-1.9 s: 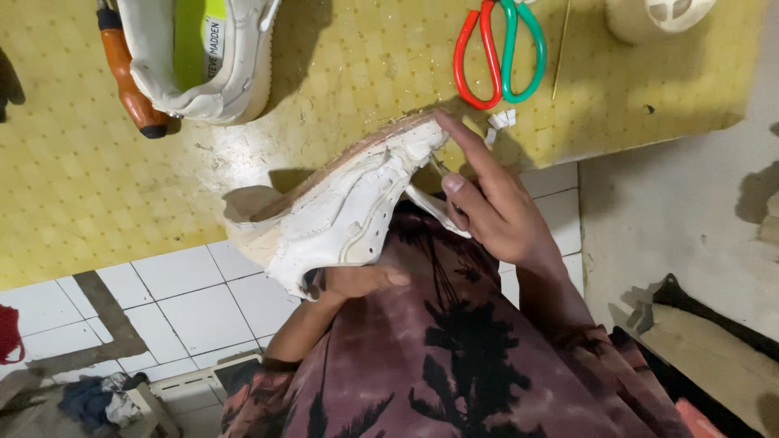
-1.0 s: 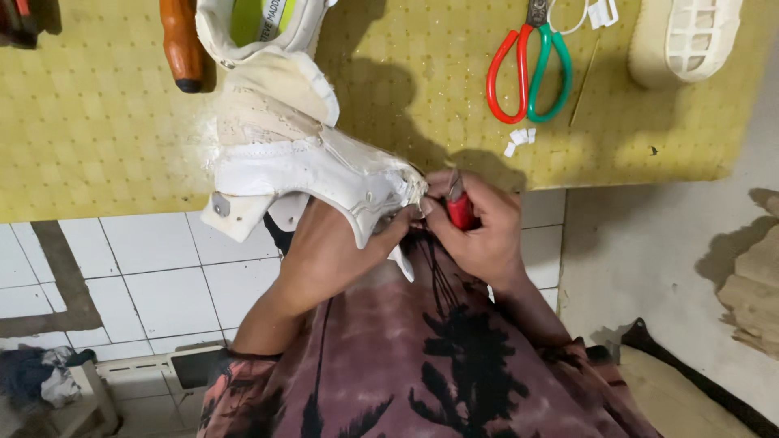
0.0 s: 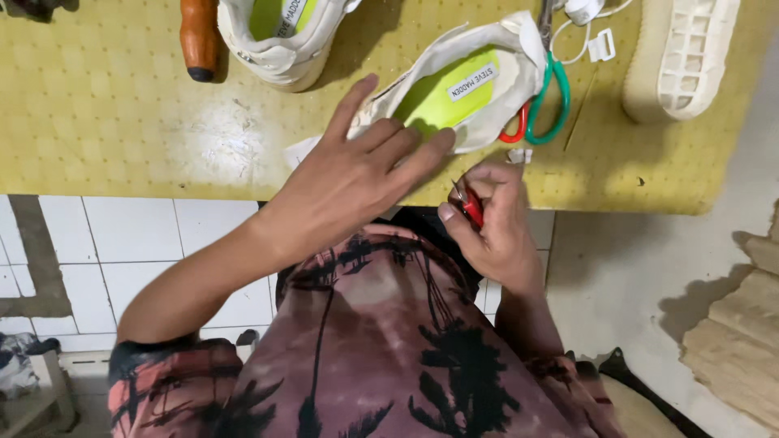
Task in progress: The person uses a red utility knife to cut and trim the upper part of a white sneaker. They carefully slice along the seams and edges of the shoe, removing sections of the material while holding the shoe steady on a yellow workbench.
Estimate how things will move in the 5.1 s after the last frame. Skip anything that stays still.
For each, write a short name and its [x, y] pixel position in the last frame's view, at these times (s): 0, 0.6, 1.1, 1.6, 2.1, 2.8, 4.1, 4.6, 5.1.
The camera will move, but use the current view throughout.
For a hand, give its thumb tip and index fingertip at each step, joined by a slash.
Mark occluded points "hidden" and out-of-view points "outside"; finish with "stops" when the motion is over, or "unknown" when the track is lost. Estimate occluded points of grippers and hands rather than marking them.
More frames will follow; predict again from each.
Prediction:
white sneaker upper without sole: [444, 91] [430, 98] [424, 115] [419, 118] [421, 119] [417, 113] stops
red utility knife: [469, 204] [430, 168] [405, 175] [408, 177] [416, 177] [386, 172] [380, 163] [383, 162] [387, 160]
left hand: [390, 161]/[451, 133] [395, 174]/[377, 180] [353, 181]/[346, 187] [340, 193]/[353, 189] [365, 201]/[353, 188] [328, 172]/[343, 178] [325, 159]/[340, 173] [329, 155]/[343, 165] [342, 158]/[350, 152]
right hand: [446, 207]/[476, 182] [434, 169]/[424, 154] [403, 175]/[390, 171] [392, 177]/[379, 175] [403, 180]/[384, 173] [403, 176]/[384, 159] [391, 165]/[379, 152] [389, 164]/[380, 151] [392, 160]/[383, 145]

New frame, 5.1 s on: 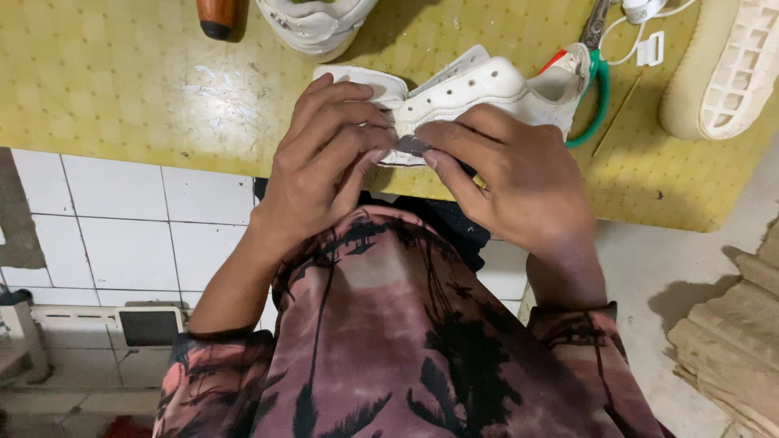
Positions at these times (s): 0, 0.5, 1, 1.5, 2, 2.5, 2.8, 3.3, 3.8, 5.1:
white sneaker upper without sole: [465, 100] [469, 101] [468, 100] [472, 98] [472, 92] [470, 86] [471, 83] [475, 85] [474, 95] [474, 95]
red utility knife: [424, 151] [427, 150] [429, 152] [454, 158] [450, 150] [455, 143] [456, 141] [446, 141] [442, 148] [450, 152]
left hand: [382, 147]/[388, 139] [373, 133]/[382, 145] [373, 128]/[386, 138] [371, 121]/[385, 140] [384, 125]/[392, 129] [386, 128]/[389, 127] [384, 117]/[390, 125] stops
right hand: [431, 152]/[421, 133] [434, 152]/[425, 134] [433, 155]/[424, 137] [434, 148]/[428, 127] [433, 141]/[425, 122] [436, 134]/[428, 115] [439, 133]/[429, 114] [438, 133]/[426, 114] [434, 145]/[426, 125] [433, 141]/[430, 120]

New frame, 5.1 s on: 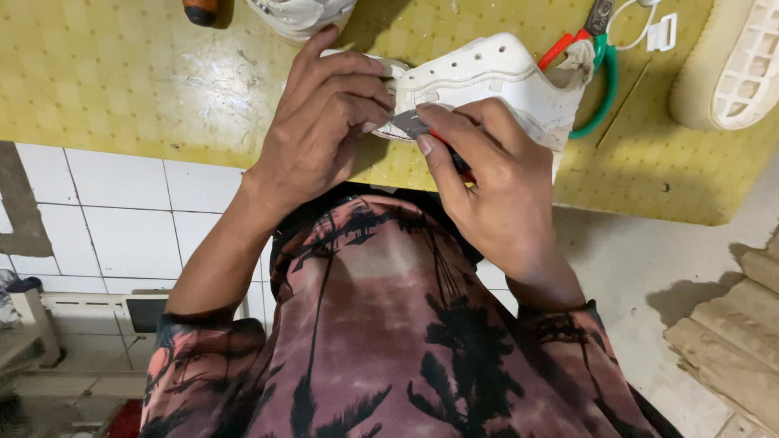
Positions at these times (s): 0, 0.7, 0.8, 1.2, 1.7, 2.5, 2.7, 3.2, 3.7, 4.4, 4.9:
white sneaker upper without sole: [469, 85] [469, 88] [468, 89] [466, 92] [453, 137] [459, 143] [455, 144] [455, 148] [454, 139] [458, 136] [463, 136]
red utility knife: [444, 146] [432, 143] [432, 145] [439, 149] [420, 183] [421, 189] [417, 190] [414, 194] [425, 190] stops
left hand: [374, 109]/[379, 117] [374, 109]/[379, 120] [374, 108]/[379, 119] [381, 139]/[381, 132] [368, 174]/[342, 163] [366, 174]/[339, 179] [364, 178]/[343, 178] [370, 172]/[359, 174] [371, 170]/[373, 170] stops
right hand: [426, 134]/[424, 112] [422, 136]/[416, 113] [425, 140]/[417, 118] [425, 143]/[421, 119] [413, 196]/[417, 162] [423, 207]/[423, 163] [419, 208]/[419, 166] [416, 213]/[414, 169] [429, 205]/[422, 160] stops

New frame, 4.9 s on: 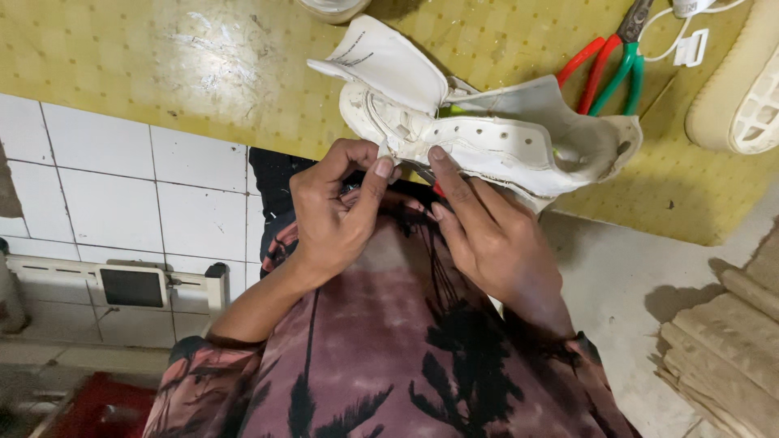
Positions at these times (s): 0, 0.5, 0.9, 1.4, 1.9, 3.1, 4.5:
white sneaker upper without sole: [481, 136] [475, 146] [444, 149] [418, 185] [418, 183] [441, 195] [433, 205]
red utility knife: [436, 186] [441, 199] [497, 234] [595, 86] [505, 242] [517, 180] [506, 178]
left hand: [384, 160]/[385, 164] [380, 163]/[376, 173] [362, 149]/[359, 159] [391, 172]/[371, 177] [401, 142]/[396, 122] [439, 142]/[442, 140] [435, 154]/[439, 145]
right hand: [436, 204]/[433, 155] [426, 215]/[438, 164] [482, 248]/[482, 201] [492, 103]/[573, 5] [459, 274]/[456, 198] [486, 182]/[527, 107] [481, 191]/[501, 103]

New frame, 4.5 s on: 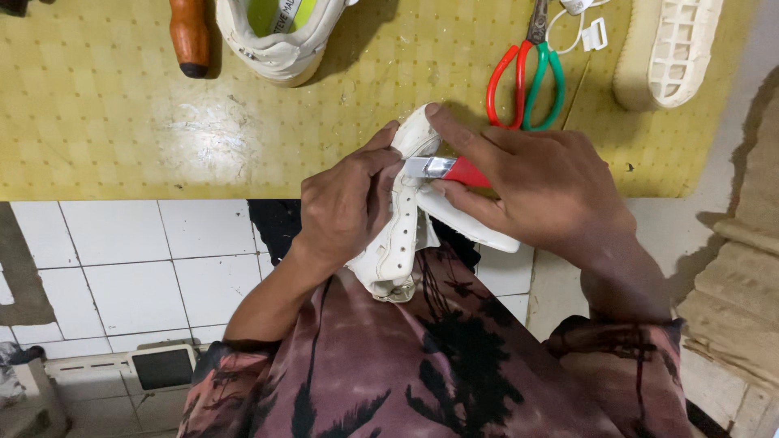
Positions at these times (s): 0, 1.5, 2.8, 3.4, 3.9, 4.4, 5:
left hand: [392, 163]/[394, 157] [380, 164]/[384, 164] [380, 158]/[383, 151] [386, 164]/[386, 156] [380, 161]/[381, 153] [382, 158]/[380, 151] [396, 149]/[377, 163]
right hand: [442, 187]/[440, 113] [438, 187]/[433, 117] [436, 187]/[431, 115] [428, 188]/[435, 115] [427, 181]/[427, 113] stops

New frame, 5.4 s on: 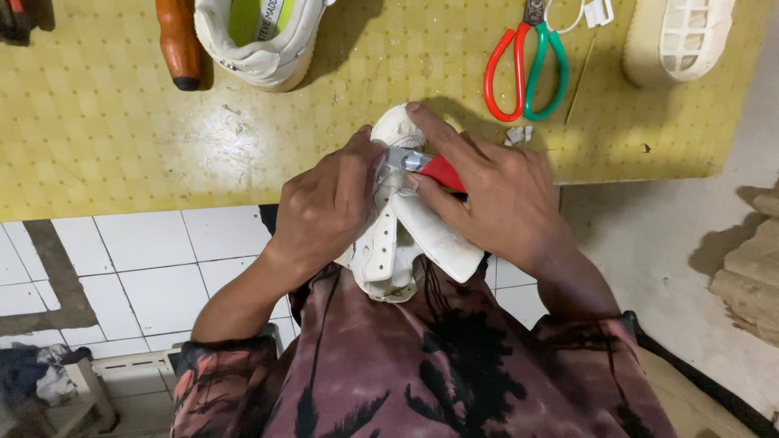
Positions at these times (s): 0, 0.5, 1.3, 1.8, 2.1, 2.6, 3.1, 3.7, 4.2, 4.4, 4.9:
red utility knife: [438, 170] [441, 171] [437, 171] [435, 166] [435, 166] [437, 164] [438, 163] [430, 166] [425, 174] stops
left hand: [380, 152]/[367, 156] [375, 156]/[368, 147] [379, 146]/[369, 146] [370, 146]/[364, 140] [372, 151]/[363, 150] [370, 151]/[354, 167] [372, 147]/[363, 141] [396, 156]/[369, 153] [374, 143]/[365, 154] [376, 142]/[365, 154] [386, 153]/[364, 150]

